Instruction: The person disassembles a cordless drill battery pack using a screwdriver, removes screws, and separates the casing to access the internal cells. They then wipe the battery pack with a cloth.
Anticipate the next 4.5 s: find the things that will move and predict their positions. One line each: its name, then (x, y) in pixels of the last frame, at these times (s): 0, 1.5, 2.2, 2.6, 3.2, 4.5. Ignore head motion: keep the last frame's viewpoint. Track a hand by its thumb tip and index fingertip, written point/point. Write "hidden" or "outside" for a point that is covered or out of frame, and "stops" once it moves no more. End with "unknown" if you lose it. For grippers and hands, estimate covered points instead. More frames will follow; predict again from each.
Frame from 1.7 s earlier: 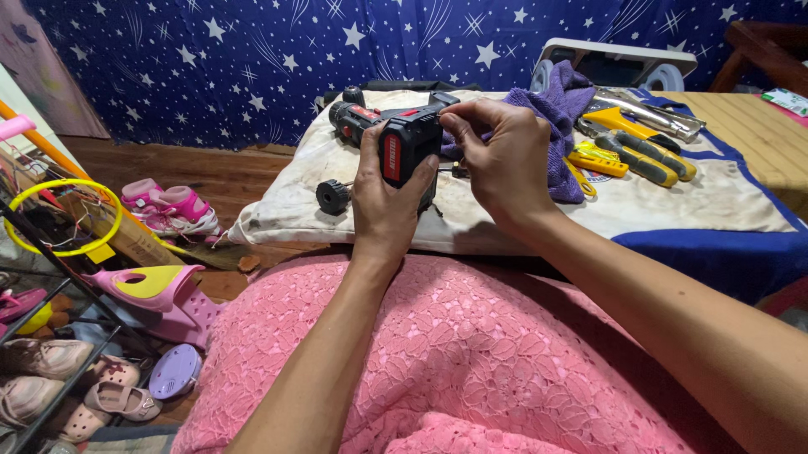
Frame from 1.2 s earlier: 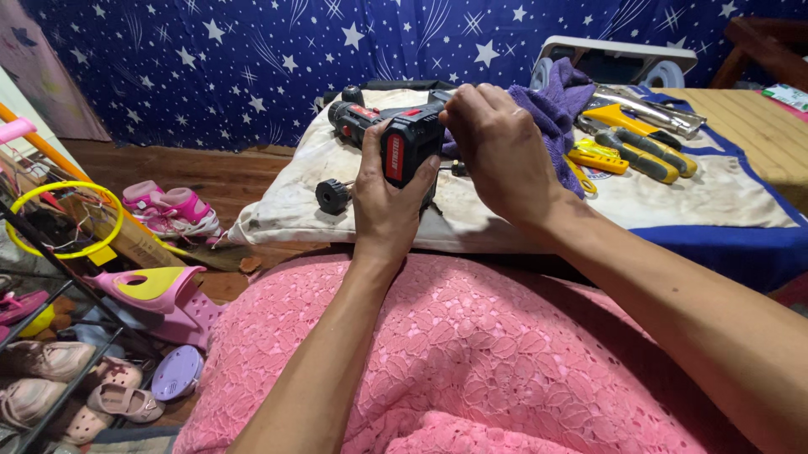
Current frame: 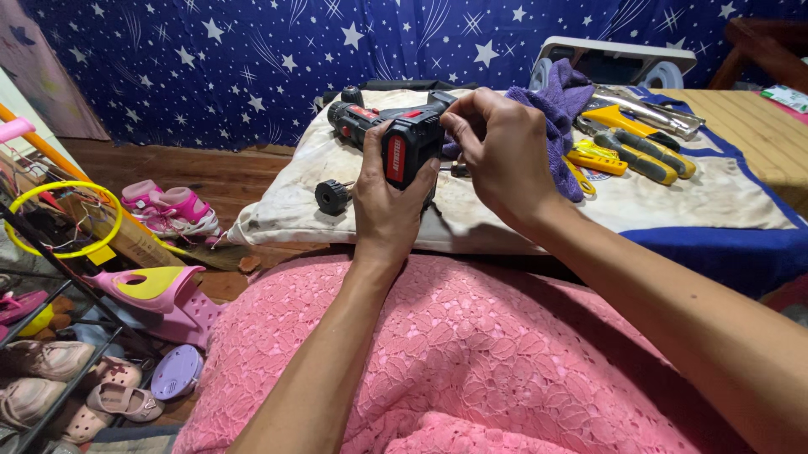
black and red drill battery pack: (413, 150) (412, 148) (402, 149) (390, 139) (388, 144) (399, 134)
black and yellow screwdriver: (460, 170) (460, 170) (475, 146) (481, 132) (477, 135) (479, 146)
left hand: (436, 158)/(405, 121) (436, 156)/(404, 118) (421, 143)/(386, 116) (412, 134)/(386, 112) (409, 139)/(384, 120) (416, 143)/(391, 110)
right hand: (446, 115)/(453, 117) (447, 113)/(456, 117) (476, 155)/(489, 148) (485, 141)/(490, 128) (481, 150)/(483, 130) (485, 145)/(496, 150)

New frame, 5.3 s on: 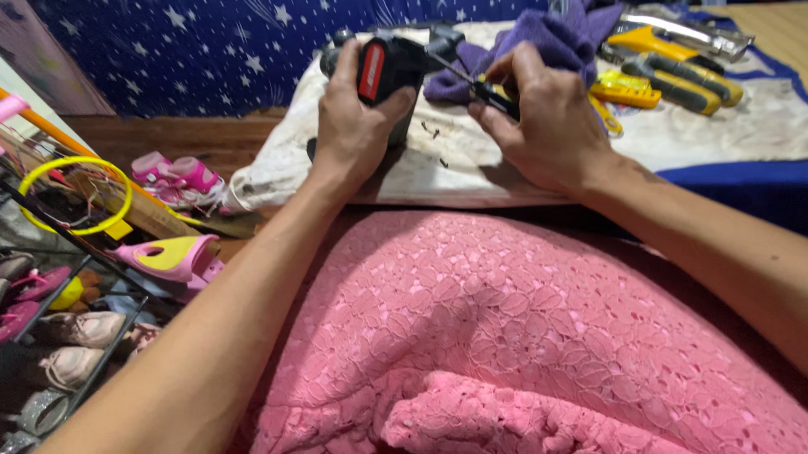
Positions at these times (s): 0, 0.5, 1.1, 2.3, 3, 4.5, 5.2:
black and red drill battery pack: (391, 82) (395, 79) (384, 60) (361, 54) (300, 66) stops
black and yellow screwdriver: (486, 92) (486, 84) (469, 62) (437, 38) (366, 41) (354, 61) (369, 71)
left hand: (412, 92)/(376, 45) (413, 90)/(382, 55) (402, 70)/(374, 35) (381, 54)/(364, 15) (312, 55)/(310, 45) (314, 66)/(312, 46) (316, 73)/(319, 48)
right hand: (473, 106)/(499, 78) (476, 102)/(487, 76) (457, 67)/(468, 54) (424, 36)/(425, 19) (360, 46)/(351, 24) (360, 55)/(359, 63) (359, 62)/(366, 74)

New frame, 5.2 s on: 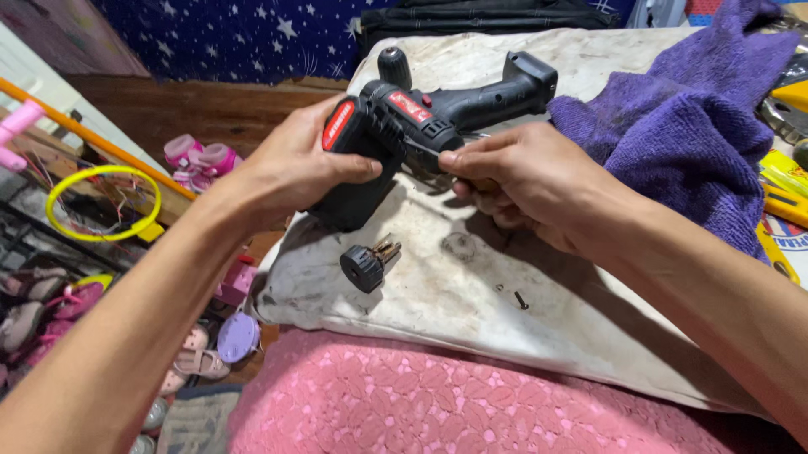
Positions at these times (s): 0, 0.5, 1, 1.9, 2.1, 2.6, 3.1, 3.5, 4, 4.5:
black and red drill battery pack: (359, 161) (357, 165) (354, 167) (341, 164) (345, 168) (376, 170) (379, 170) (379, 170) (337, 159) (334, 162)
black and yellow screwdriver: (448, 163) (462, 177) (453, 177) (429, 171) (452, 152) (467, 149) (471, 151) (472, 154) (471, 146) (448, 160)
left hand: (378, 172)/(383, 130) (376, 172)/(383, 128) (376, 183)/(386, 127) (364, 192)/(360, 118) (365, 195)/(358, 127) (395, 194)/(391, 128) (417, 168)/(409, 120) (419, 161)/(403, 133) (365, 141)/(351, 119) (359, 135)/(345, 119)
right hand: (438, 162)/(444, 168) (446, 149)/(425, 168) (444, 165)/(433, 189) (432, 183)/(430, 205) (436, 167)/(431, 164) (413, 150)/(410, 130) (421, 148)/(418, 132) (422, 149)/(417, 137) (445, 166)/(449, 95) (446, 177)/(439, 133)

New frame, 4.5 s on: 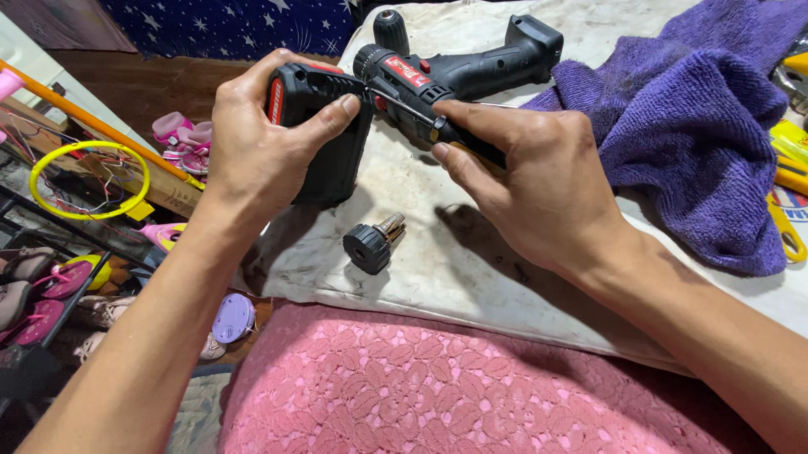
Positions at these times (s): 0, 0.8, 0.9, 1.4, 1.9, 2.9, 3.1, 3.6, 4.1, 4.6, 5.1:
black and red drill battery pack: (328, 134) (331, 134) (335, 131) (343, 129) (342, 132) (337, 131) (339, 130) (342, 134) stops
black and yellow screwdriver: (448, 131) (445, 143) (450, 142) (429, 136) (432, 133) (450, 146) (453, 148) (452, 158) (441, 145) (431, 138) (460, 149)
left hand: (355, 105)/(340, 88) (363, 108)/(343, 90) (366, 109)/(345, 88) (377, 115)/(353, 90) (377, 121)/(353, 86) (376, 115)/(350, 87) (371, 111)/(345, 85) (377, 117)/(355, 85) stops
right hand: (445, 149)/(439, 102) (438, 135)/(424, 152) (439, 134)/(423, 160) (444, 137)/(420, 127) (443, 138)/(427, 118) (437, 128)/(413, 128) (448, 113)/(426, 133) (450, 122)/(423, 126) (425, 145)/(422, 127) (434, 141)/(438, 121) (444, 141)/(422, 123)

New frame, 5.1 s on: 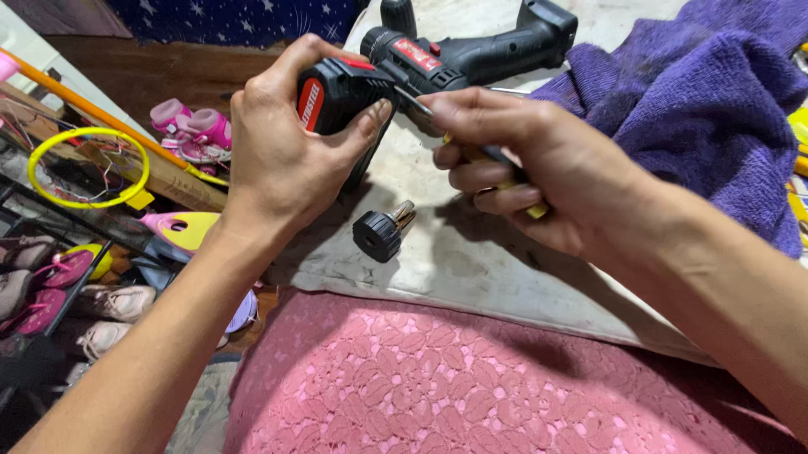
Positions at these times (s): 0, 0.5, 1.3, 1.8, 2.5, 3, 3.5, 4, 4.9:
black and red drill battery pack: (348, 116) (348, 119) (351, 116) (358, 116) (364, 107) (329, 117) (358, 128) (373, 91) (391, 108)
black and yellow screwdriver: (465, 135) (452, 147) (469, 146) (478, 158) (490, 154) (538, 142) (524, 155) (483, 116) (465, 119)
left hand: (383, 103)/(355, 73) (386, 111)/(355, 77) (389, 113)/(358, 76) (397, 121)/(367, 75) (399, 113)/(375, 69) (340, 49)/(330, 65) (355, 67)/(358, 88) (399, 110)/(362, 30) (404, 129)/(385, 45)
right hand: (449, 126)/(426, 109) (435, 125)/(414, 124) (453, 111)/(417, 104) (452, 138)/(426, 115) (465, 132)/(437, 120) (521, 160)/(523, 136) (503, 181)/(509, 156) (441, 86)/(424, 91) (426, 91)/(414, 96)

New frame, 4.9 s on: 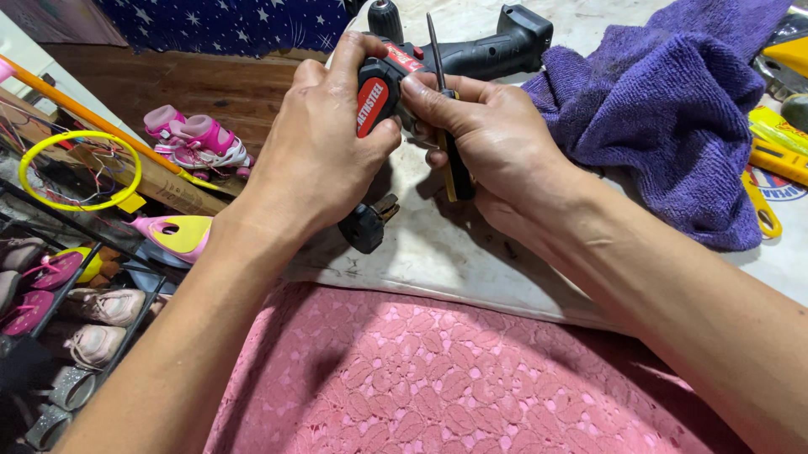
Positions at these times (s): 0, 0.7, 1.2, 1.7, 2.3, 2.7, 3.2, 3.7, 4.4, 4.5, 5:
black and red drill battery pack: (377, 103) (366, 106) (380, 120) (387, 121) (365, 135) (357, 141) (358, 141) (364, 131) stops
black and yellow screwdriver: (447, 113) (450, 87) (464, 93) (485, 111) (481, 94) (452, 113) (444, 114) (445, 115) (448, 119) (450, 119) (460, 124)
left hand: (389, 123)/(371, 43) (387, 105)/(343, 51) (395, 102)/(375, 61) (409, 110)/(397, 67) (380, 94)/(366, 62) (368, 95)/(347, 76) (370, 97)/(347, 81) (378, 108)/(350, 79) (381, 109)/(352, 77) (383, 111)/(356, 79) (383, 115)/(358, 73)
right hand: (409, 87)/(399, 92) (403, 76)/(400, 77) (404, 80)/(410, 87) (419, 93)/(424, 102) (440, 73)/(442, 67) (436, 121)/(448, 96) (429, 126)/(436, 102) (434, 129)/(458, 121) (444, 115)/(460, 133) (434, 122)/(459, 138) (436, 132)/(465, 126)

